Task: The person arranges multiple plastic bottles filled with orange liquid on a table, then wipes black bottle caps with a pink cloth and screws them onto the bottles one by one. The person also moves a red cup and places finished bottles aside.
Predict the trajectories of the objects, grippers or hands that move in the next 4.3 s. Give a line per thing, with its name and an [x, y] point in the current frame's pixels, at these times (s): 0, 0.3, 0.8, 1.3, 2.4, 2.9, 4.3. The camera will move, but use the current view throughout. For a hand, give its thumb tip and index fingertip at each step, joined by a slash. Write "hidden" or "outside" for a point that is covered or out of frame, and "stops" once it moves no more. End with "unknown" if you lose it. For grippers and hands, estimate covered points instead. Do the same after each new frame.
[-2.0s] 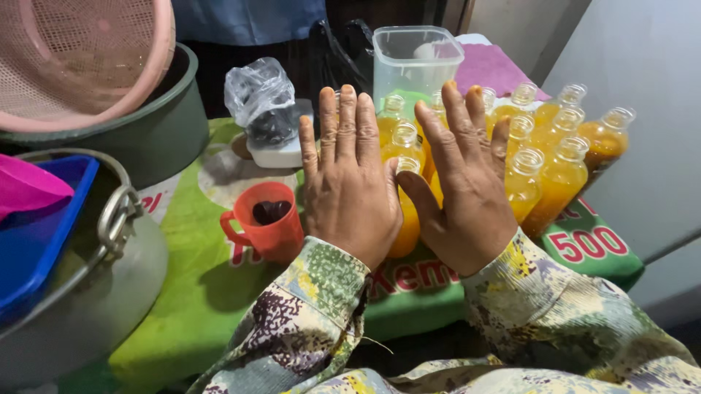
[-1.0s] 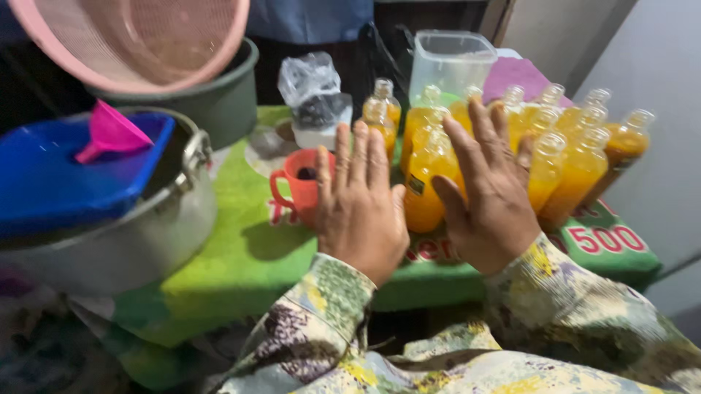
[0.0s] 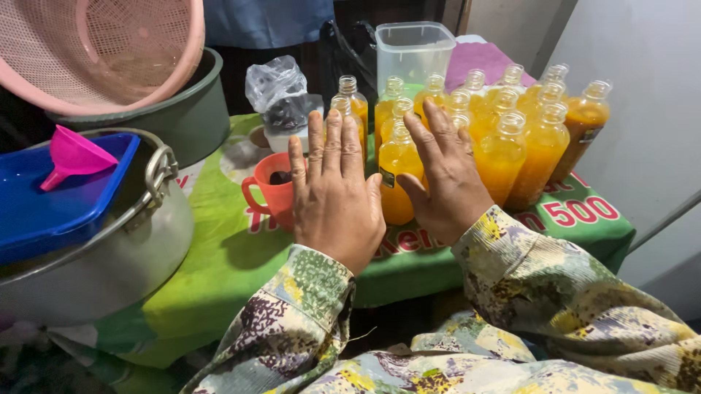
plastic bottle of orange liquid: [399, 175] [399, 175] [398, 167] [385, 167] [352, 176] [344, 178] [321, 170]
plastic bottle of orange liquid: [450, 157] [450, 157] [450, 157] [450, 157] [437, 175] [389, 183] [384, 188]
plastic bottle of orange liquid: [498, 162] [498, 162] [498, 162] [498, 162] [498, 162] [498, 162] [459, 179]
left hand: [377, 178]/[345, 116] [374, 185]/[354, 143] [411, 169]/[366, 134] [402, 175]/[370, 149] [371, 187]/[331, 156] [364, 186]/[325, 156] [402, 156]/[391, 119]
right hand: [401, 180]/[409, 113] [396, 186]/[407, 124] [403, 185]/[429, 139] [385, 196]/[405, 145] [449, 153]/[440, 132] [398, 151]/[387, 130] [434, 120]/[453, 95]

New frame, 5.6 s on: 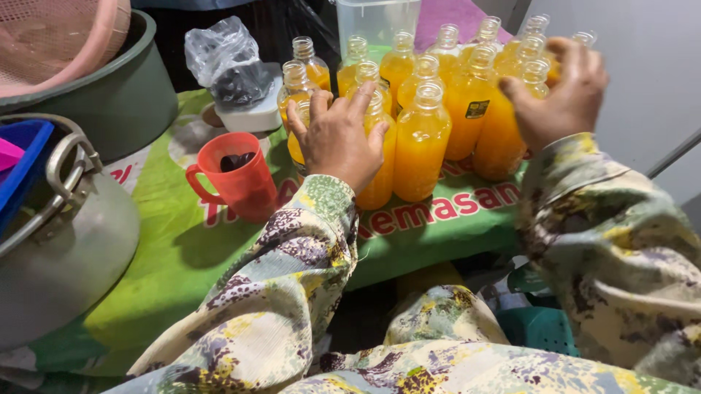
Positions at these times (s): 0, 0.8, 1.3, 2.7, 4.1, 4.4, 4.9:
plastic bottle of orange liquid: [506, 129] [472, 137] [480, 123] stops
plastic bottle of dark orange liquid: [580, 46] [580, 46] [580, 46] [580, 46] [552, 99] [555, 122] [525, 125]
left hand: [384, 127]/[370, 81] [386, 127]/[373, 82] [371, 133]/[338, 73] [344, 115]/[296, 73] [467, 136]/[461, 88] [466, 135]/[459, 86] [462, 138]/[454, 89]
right hand: [507, 83]/[547, 52] [483, 94]/[503, 92] [368, 128]/[362, 82] [464, 96]/[479, 73] [573, 57]/[583, 42] [576, 67]/[583, 50] [538, 79]/[538, 60]

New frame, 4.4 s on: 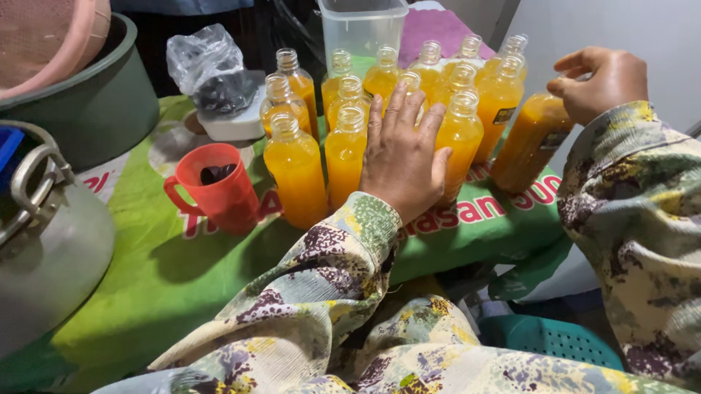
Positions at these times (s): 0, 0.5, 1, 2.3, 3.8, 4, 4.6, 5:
plastic bottle of dark orange liquid: [533, 140] [503, 143] [479, 168] stops
plastic bottle of orange liquid: [505, 58] [505, 58] [505, 58] [555, 146] [504, 202] stops
red plastic cup: [218, 187] [218, 187] [218, 187] [218, 187] [218, 187] [218, 187] [214, 215] [213, 206]
bunch of black bottle caps: [217, 174] [217, 174] [217, 174] [217, 174] [217, 174] [216, 180] [211, 202] [207, 207]
left hand: [445, 151]/[438, 104] [441, 154]/[434, 107] [438, 155]/[429, 108] [519, 135]/[519, 76] [309, 129]/[307, 125] [246, 142]/[233, 137] [196, 198]/[169, 195] [208, 234]/[182, 207]
right hand: [555, 85]/[562, 68] [518, 96]/[518, 77] [536, 32]/[537, 12] [573, 102]/[596, 76] [341, 123]/[341, 100] [294, 151]/[278, 130] [224, 244]/[207, 207] [235, 271]/[232, 237]

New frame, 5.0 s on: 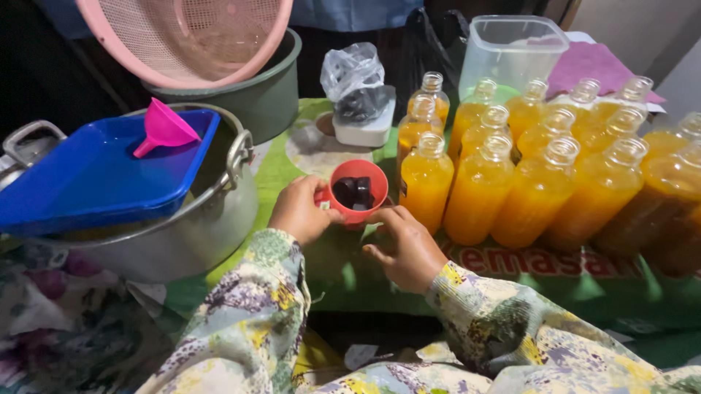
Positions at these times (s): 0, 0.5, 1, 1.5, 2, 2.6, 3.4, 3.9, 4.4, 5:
red plastic cup: [357, 193] [346, 218] [317, 205] [320, 177] [294, 173] [301, 165] [313, 146] stops
bunch of black bottle caps: [354, 193] [343, 203] [323, 200] [354, 231] [347, 218] [345, 205] stops
pink cloth: [594, 69] [594, 69] [594, 69] [594, 69] [594, 69] [594, 69] [594, 69] [594, 69] [594, 69] [507, 95]
left hand: [343, 216]/[328, 189] [327, 222]/[316, 223] [303, 214]/[302, 207] [323, 213]/[328, 209] [296, 189]/[298, 184] [295, 168]/[283, 169] [360, 231]/[356, 223] [436, 142]/[433, 139] [542, 78]/[542, 30] [516, 134]/[507, 133]
right hand: [365, 251]/[369, 221] [358, 263]/[385, 210] [343, 272]/[360, 236] [343, 260]/[358, 226] [348, 258]/[363, 224] [352, 261]/[357, 225] [381, 237]/[380, 221] [466, 163]/[465, 144] [593, 63]/[612, 28] [534, 143]/[534, 140]

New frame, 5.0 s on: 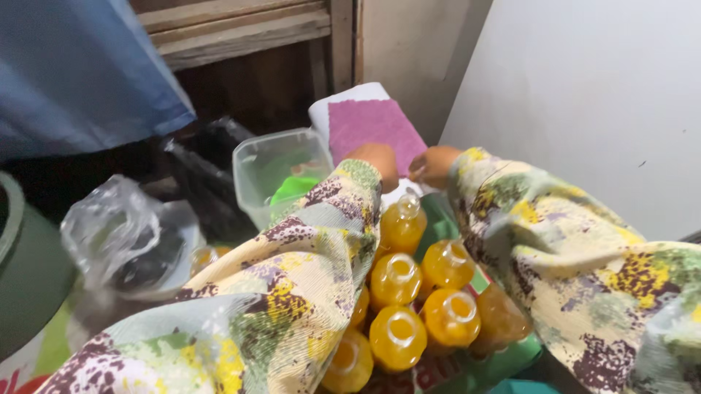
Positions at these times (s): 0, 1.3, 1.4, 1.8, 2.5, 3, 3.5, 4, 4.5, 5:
black bottle cap: hidden hidden hidden hidden hidden hidden [302, 374] [322, 347] [339, 313] hidden
pink cloth: [372, 131] [509, 199] [460, 257] outside outside outside outside outside outside outside
right hand: [411, 179]/[411, 172] [502, 37]/outside [453, 123]/[421, 69] [320, 340]/[303, 331] [278, 389]/[268, 386] [274, 389]/[259, 346] [328, 387]/[311, 318] [336, 382]/[337, 318] [375, 355]/[363, 316] [296, 384]/[276, 333]

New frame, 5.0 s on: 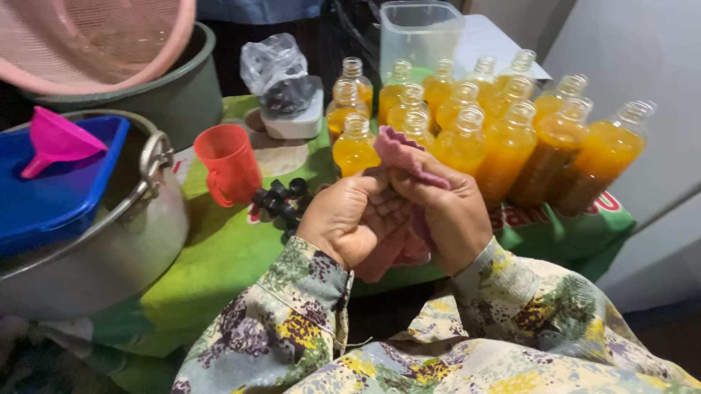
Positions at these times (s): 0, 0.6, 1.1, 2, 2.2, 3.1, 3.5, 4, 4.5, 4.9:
plastic bottle of orange liquid: [356, 153] [356, 153] [356, 153] [356, 153] [356, 153] [364, 168] [363, 170] [364, 169] [363, 171] [371, 166]
black bottle cap: hidden hidden [370, 165] [396, 96] [405, 96] [367, 119] stops
pink cloth: [403, 197] [386, 207] [395, 186] [286, 172] [265, 190] stops
left hand: [392, 171]/[404, 174] [375, 187]/[384, 179] [357, 162]/[381, 166] [250, 109]/[257, 110] [250, 130]/[250, 130] [390, 156]/[352, 131] [389, 157]/[356, 135] [388, 158]/[361, 140] [388, 156]/[362, 133] [381, 129]/[357, 121]
right hand: [401, 180]/[390, 148] [387, 184]/[370, 168] [395, 182]/[391, 147] [388, 119]/[386, 86] [405, 111]/[395, 76] [381, 126]/[348, 108] [372, 134]/[352, 112] [357, 139]/[364, 103] [359, 126]/[372, 87] [363, 187]/[392, 147]

